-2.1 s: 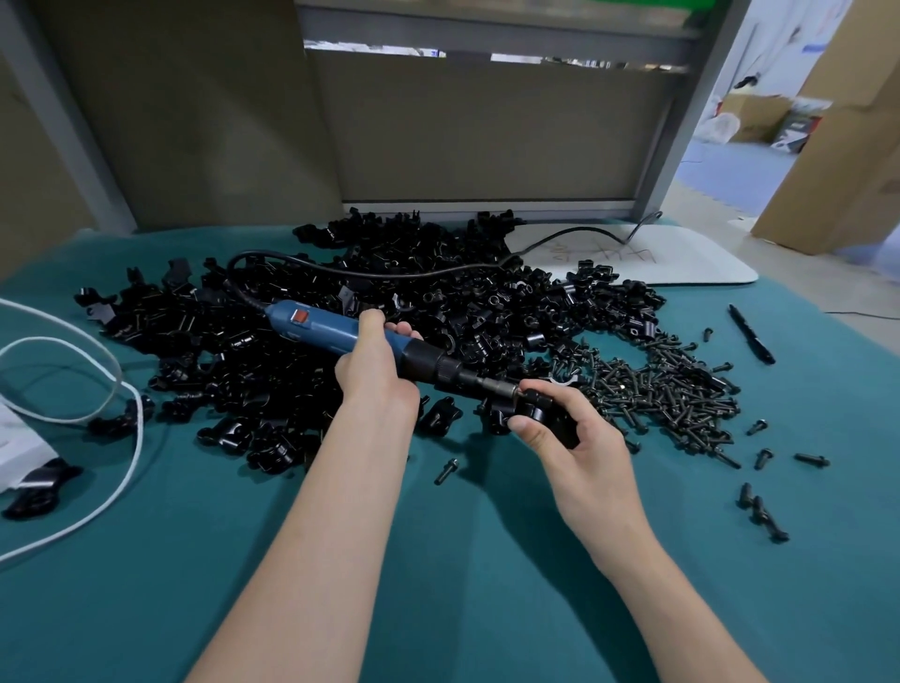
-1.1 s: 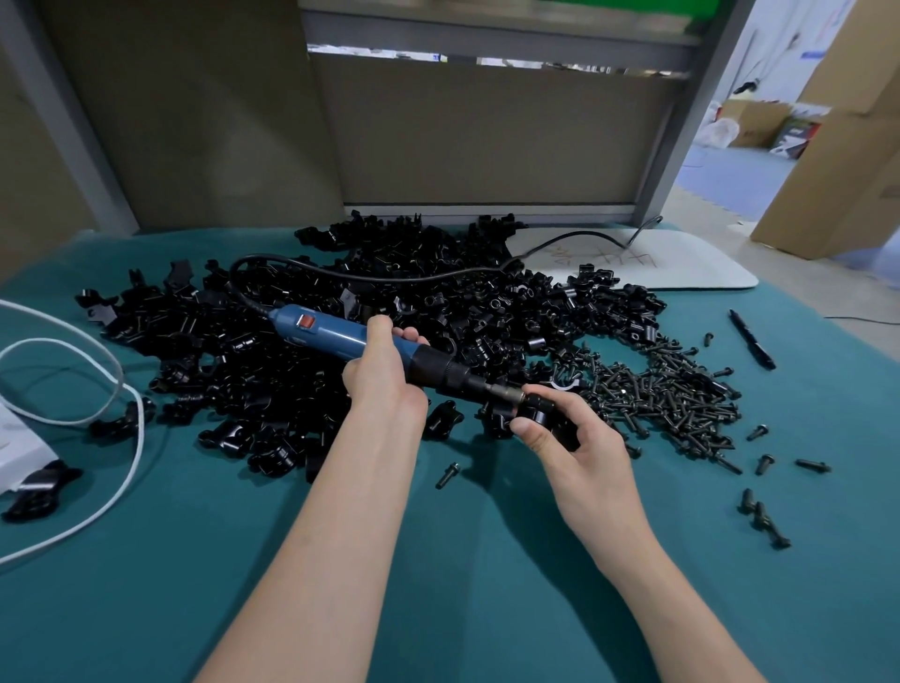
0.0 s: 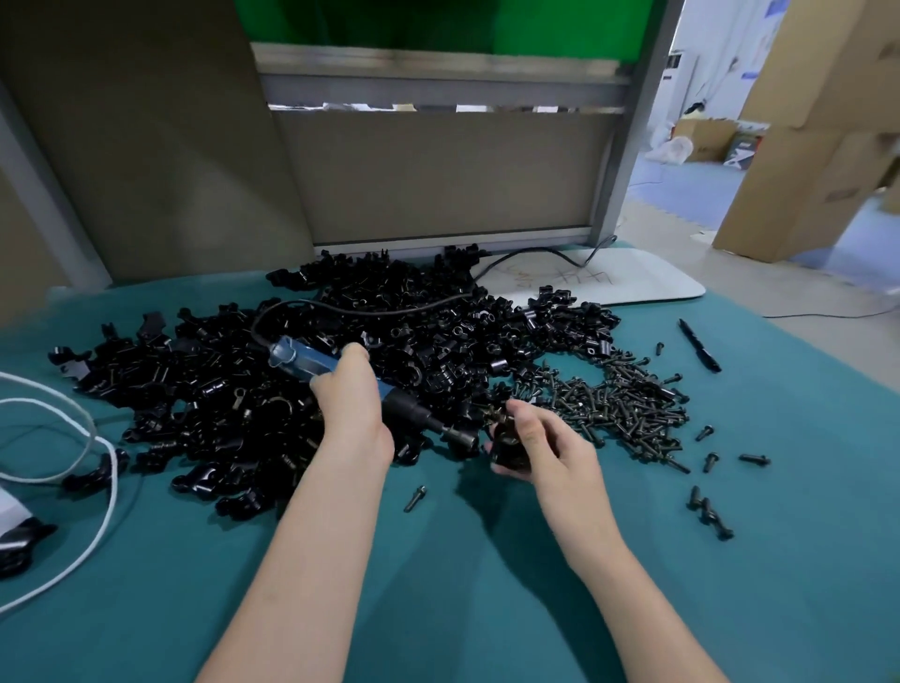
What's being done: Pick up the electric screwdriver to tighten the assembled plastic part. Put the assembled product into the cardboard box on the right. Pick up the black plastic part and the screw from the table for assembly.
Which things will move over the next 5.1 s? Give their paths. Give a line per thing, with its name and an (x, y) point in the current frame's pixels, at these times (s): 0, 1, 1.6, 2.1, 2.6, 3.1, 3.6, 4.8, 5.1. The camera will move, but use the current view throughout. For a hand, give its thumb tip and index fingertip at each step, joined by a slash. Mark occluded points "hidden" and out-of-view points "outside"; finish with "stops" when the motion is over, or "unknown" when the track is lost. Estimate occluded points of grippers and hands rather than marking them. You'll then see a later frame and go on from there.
assembled black plastic clamp: (509, 441) outside hidden hidden hidden hidden hidden hidden hidden
black plastic clamp half: hidden hidden hidden hidden (365, 456) (370, 455) (358, 420) (359, 427) (354, 428)
black plastic clamp half: hidden hidden hidden hidden (198, 417) (190, 403) hidden (321, 427) (327, 431)
left hand: (360, 358)/(342, 361) outside (495, 490)/(500, 448) (290, 436)/(241, 394) (183, 422)/(196, 395) (195, 410)/(174, 366) (325, 444)/(307, 379) (317, 437)/(321, 412) (323, 436)/(331, 419)
right hand: (522, 411)/(504, 401) outside (573, 485)/(561, 448) (340, 470)/(340, 430) (342, 447)/(337, 433) (346, 449)/(340, 435) (375, 400)/(344, 397) (360, 438)/(359, 399) (354, 432)/(346, 400)

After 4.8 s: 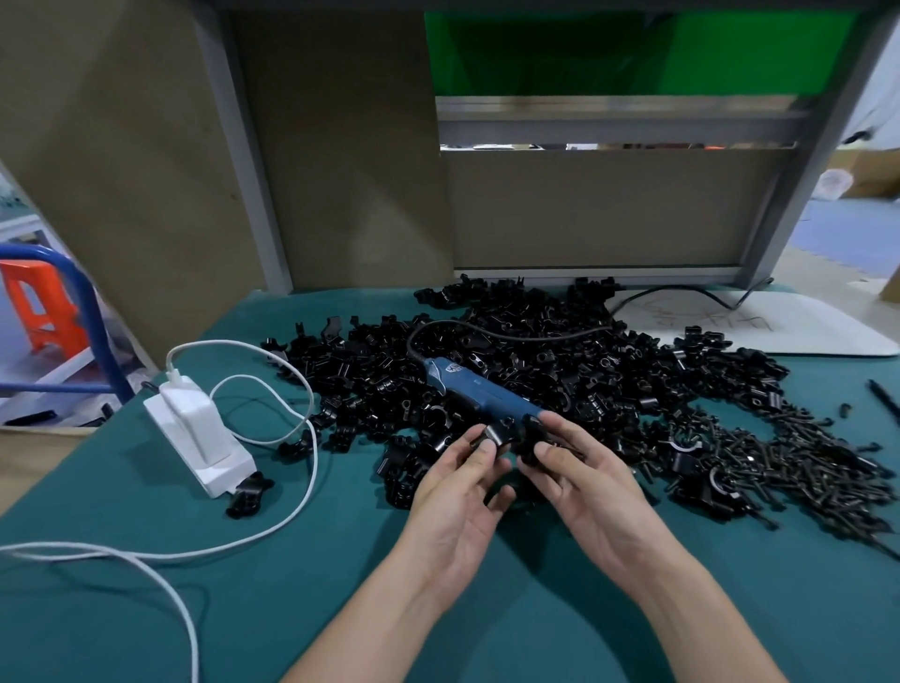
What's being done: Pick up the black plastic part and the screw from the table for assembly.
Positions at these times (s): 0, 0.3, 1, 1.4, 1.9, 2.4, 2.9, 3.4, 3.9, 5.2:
black plastic clamp half: (532, 442) (526, 442) (542, 454) (609, 477) (756, 468) (732, 466) (652, 488) (651, 500) (661, 499) (662, 498)
black plastic clamp half: (495, 437) (499, 441) (530, 453) (599, 475) (744, 465) (721, 462) (641, 485) (637, 496) (645, 495) (647, 497)
dark metal screw: hidden hidden hidden hidden hidden (676, 494) (616, 465) (623, 472) (630, 471) (622, 466)
left hand: (494, 445)/(494, 423) (499, 446)/(500, 431) (524, 462)/(535, 450) (577, 503)/(583, 481) (632, 539)/(667, 475) (682, 514)/(678, 508) (592, 455)/(610, 452) (621, 460)/(619, 487) (626, 464)/(617, 460) (626, 467)/(622, 462)
right hand: (537, 453)/(530, 417) (530, 446)/(517, 415) (546, 440)/(529, 414) (616, 457)/(598, 437) (767, 451)/(726, 438) (744, 451)/(725, 437) (649, 473)/(638, 450) (637, 485)/(626, 457) (647, 483)/(630, 454) (650, 488)/(626, 459)

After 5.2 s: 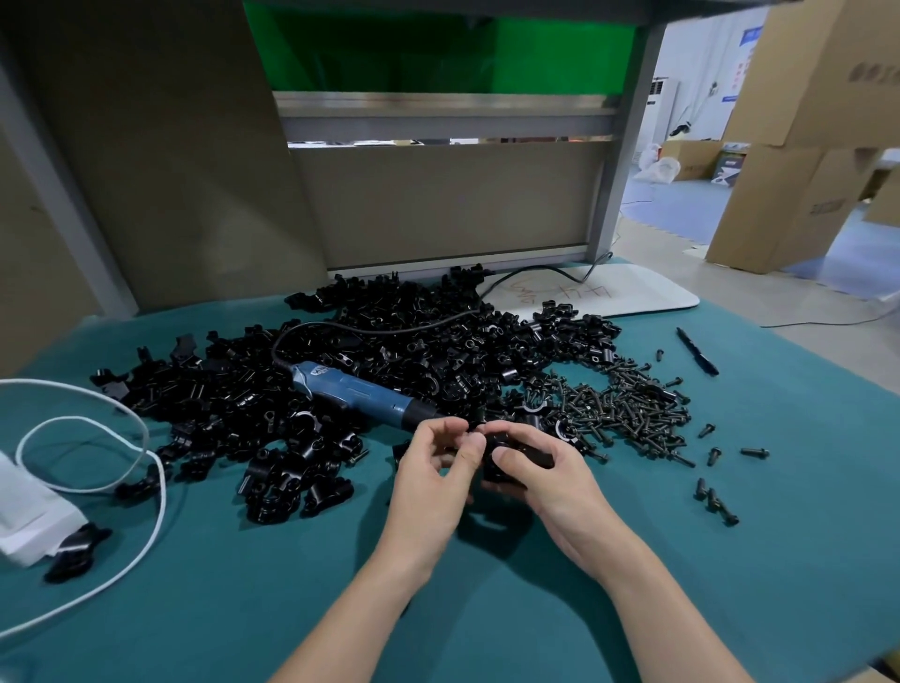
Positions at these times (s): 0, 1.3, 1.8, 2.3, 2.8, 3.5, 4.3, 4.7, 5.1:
black plastic clamp half: (506, 456) (506, 460) (536, 437) (638, 412) (667, 414) (611, 405) (476, 440) stops
black plastic clamp half: (494, 458) (494, 461) (526, 434) (628, 409) (657, 409) (602, 403) (467, 441) stops
dark metal screw: hidden hidden hidden hidden hidden (568, 382) (454, 446) (451, 437) (450, 438)
left hand: (475, 435)/(472, 431) (472, 432)/(481, 446) (407, 435)/(407, 439) (430, 446)/(435, 446) (556, 388)/(545, 385) (549, 382)/(564, 377) (452, 451)/(459, 441) (447, 439)/(452, 458) (449, 442)/(451, 453)
right hand: (493, 449)/(477, 428) (491, 456)/(478, 433) (535, 419)/(526, 410) (654, 396)/(626, 389) (677, 393)/(658, 388) (623, 389)/(600, 380) (473, 425)/(458, 413) stops

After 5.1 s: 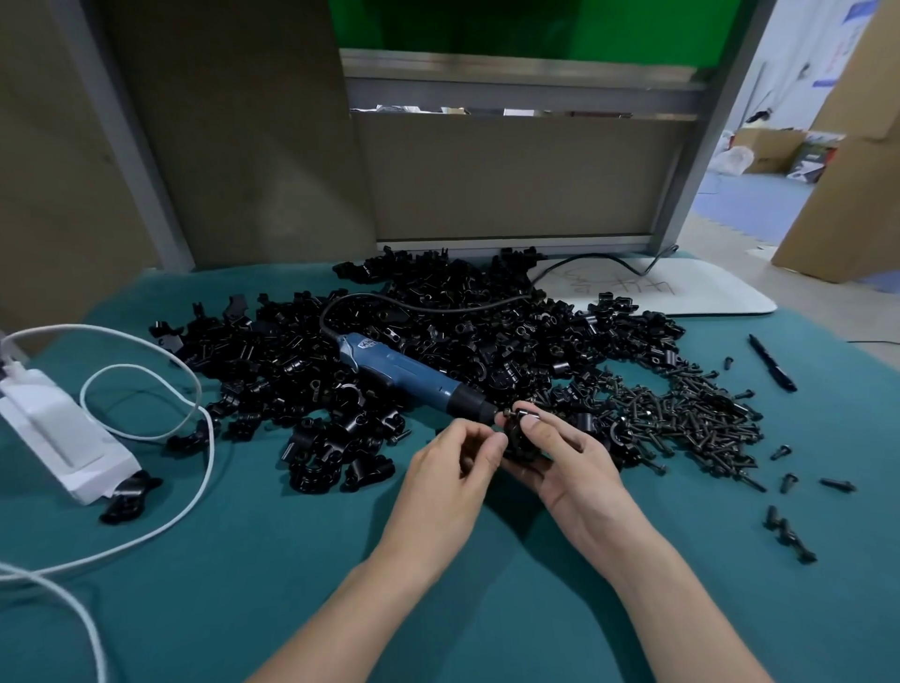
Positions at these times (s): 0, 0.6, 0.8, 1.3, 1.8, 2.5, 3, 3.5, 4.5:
black plastic clamp half: (525, 437) (527, 435) (528, 436) (529, 438) (527, 438) (528, 439) (529, 441) (529, 438) (561, 417)
black plastic clamp half: (515, 437) (517, 435) (519, 436) (519, 438) (517, 438) (519, 439) (519, 441) (520, 438) (551, 415)
left hand: (499, 435)/(499, 446) (506, 443)/(506, 450) (512, 448)/(512, 441) (513, 452)/(513, 441) (508, 450)/(511, 446) (504, 439)/(504, 462) (504, 441)/(503, 458) (510, 441)/(506, 452) (435, 387)/(404, 379)
right hand: (526, 419)/(509, 404) (529, 416)/(513, 399) (532, 419)/(513, 404) (531, 421)/(512, 404) (530, 421)/(514, 405) (530, 423)/(512, 404) (528, 423)/(511, 405) (529, 421)/(512, 404) (567, 399)/(557, 384)

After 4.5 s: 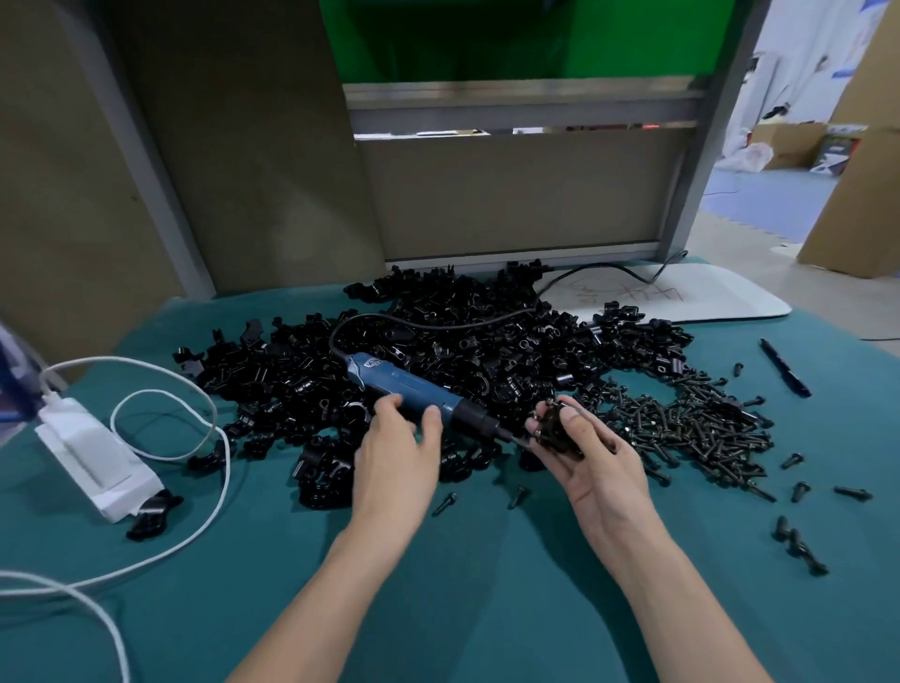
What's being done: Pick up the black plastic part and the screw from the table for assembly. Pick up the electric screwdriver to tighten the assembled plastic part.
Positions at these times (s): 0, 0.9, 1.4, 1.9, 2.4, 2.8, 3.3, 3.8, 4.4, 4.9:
blue electric screwdriver: (433, 400) (431, 392) (420, 388) (420, 389) (421, 389) (420, 389) (423, 389) (425, 389) (403, 378) (410, 378)
black plastic clamp half: (560, 430) (568, 428) (560, 433) (561, 429) (561, 429) (560, 429) (561, 430) (564, 423) (582, 409) (560, 425)
black plastic clamp half: (550, 428) (559, 428) (550, 432) (550, 429) (551, 429) (550, 428) (550, 430) (549, 423) (571, 402) (545, 417)
left hand: (436, 403)/(407, 396) (435, 348)/(430, 361) (425, 350)/(425, 363) (423, 351)/(425, 366) (424, 351)/(426, 367) (424, 351)/(426, 367) (430, 353)/(429, 366) (435, 356)/(429, 365) (408, 345)/(401, 357) (413, 347)/(407, 360)
right hand: (563, 412)/(555, 397) (567, 416)/(563, 402) (559, 419)/(553, 405) (560, 417)/(556, 403) (560, 417)/(553, 404) (560, 417)/(553, 403) (559, 416)/(553, 402) (553, 407)/(549, 391) (557, 408)/(569, 376) (535, 415)/(538, 393)

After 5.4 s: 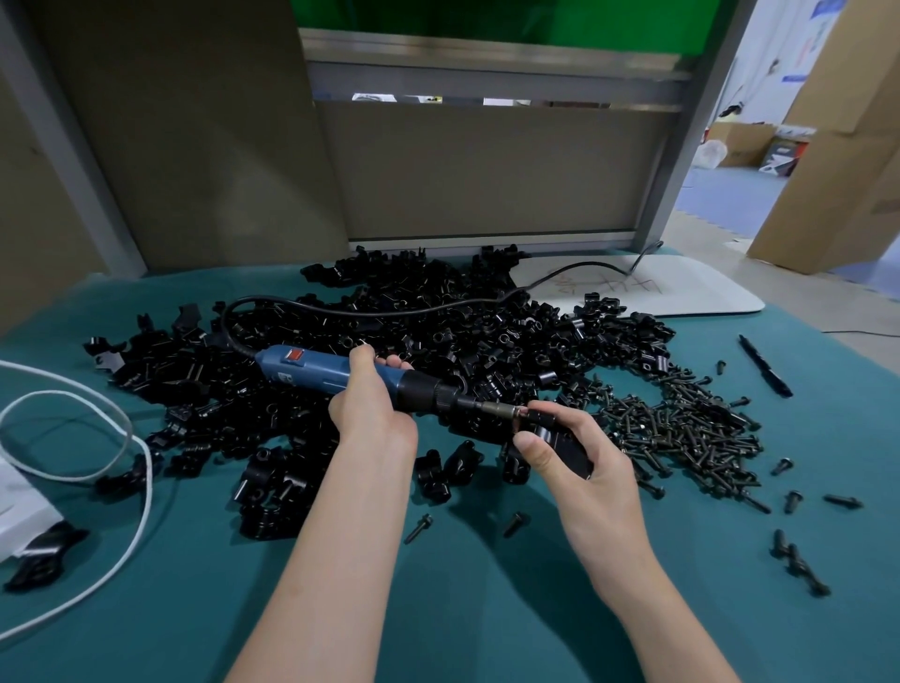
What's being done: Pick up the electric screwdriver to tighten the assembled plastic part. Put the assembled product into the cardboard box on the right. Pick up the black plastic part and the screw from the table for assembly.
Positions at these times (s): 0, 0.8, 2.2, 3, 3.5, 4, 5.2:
blue electric screwdriver: (380, 382) (382, 383) (395, 397) (402, 408) stops
black plastic clamp half: (555, 442) (554, 443) (557, 456) outside hidden hidden hidden
black plastic clamp half: (539, 431) (538, 432) (545, 456) outside hidden hidden hidden
left hand: (382, 346)/(375, 361) (385, 346)/(379, 363) (431, 370)/(401, 350) outside (672, 583)/(648, 505) (415, 495)/(339, 431) (346, 397)/(332, 387)
right hand: (525, 437)/(529, 410) (524, 437)/(526, 408) (579, 404)/(538, 413) outside (861, 663)/(841, 602) (549, 466)/(600, 412) (530, 410)/(536, 384)

